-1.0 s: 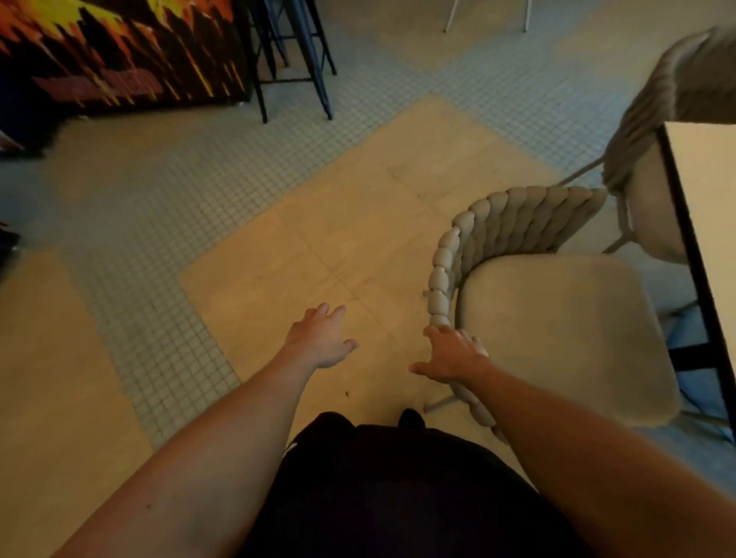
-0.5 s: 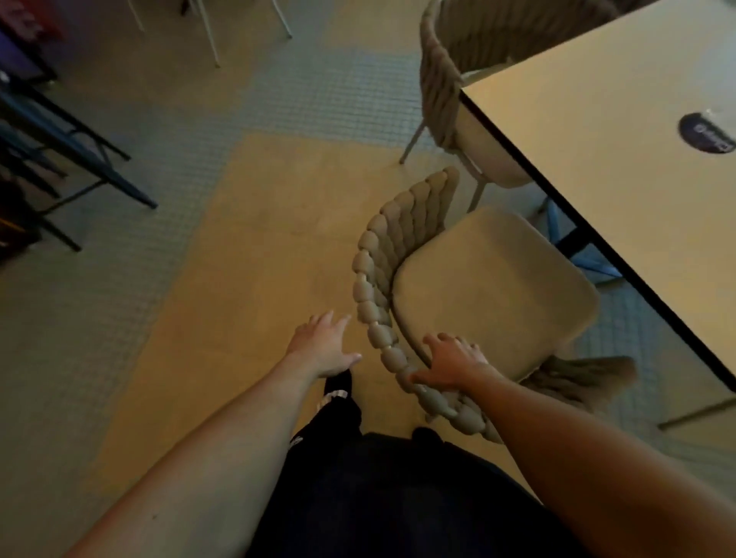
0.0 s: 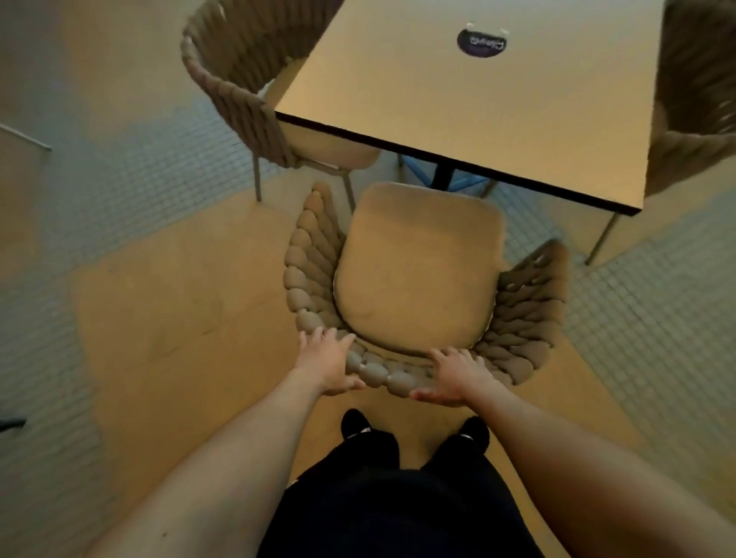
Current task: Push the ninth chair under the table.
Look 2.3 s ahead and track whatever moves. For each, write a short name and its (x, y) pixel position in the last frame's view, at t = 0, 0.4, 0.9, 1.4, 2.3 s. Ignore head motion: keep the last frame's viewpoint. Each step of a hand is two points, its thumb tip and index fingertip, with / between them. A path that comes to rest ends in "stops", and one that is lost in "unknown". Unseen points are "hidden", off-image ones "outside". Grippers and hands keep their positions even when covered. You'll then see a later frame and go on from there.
left hand: (366, 381)/(352, 333) (344, 367)/(354, 363) (348, 378)/(349, 370) (357, 357)/(368, 353) (362, 357)/(368, 345)
right hand: (409, 392)/(430, 353) (420, 403)/(434, 379) (414, 413)/(427, 390) (432, 393)/(442, 372) (427, 394)/(442, 374)

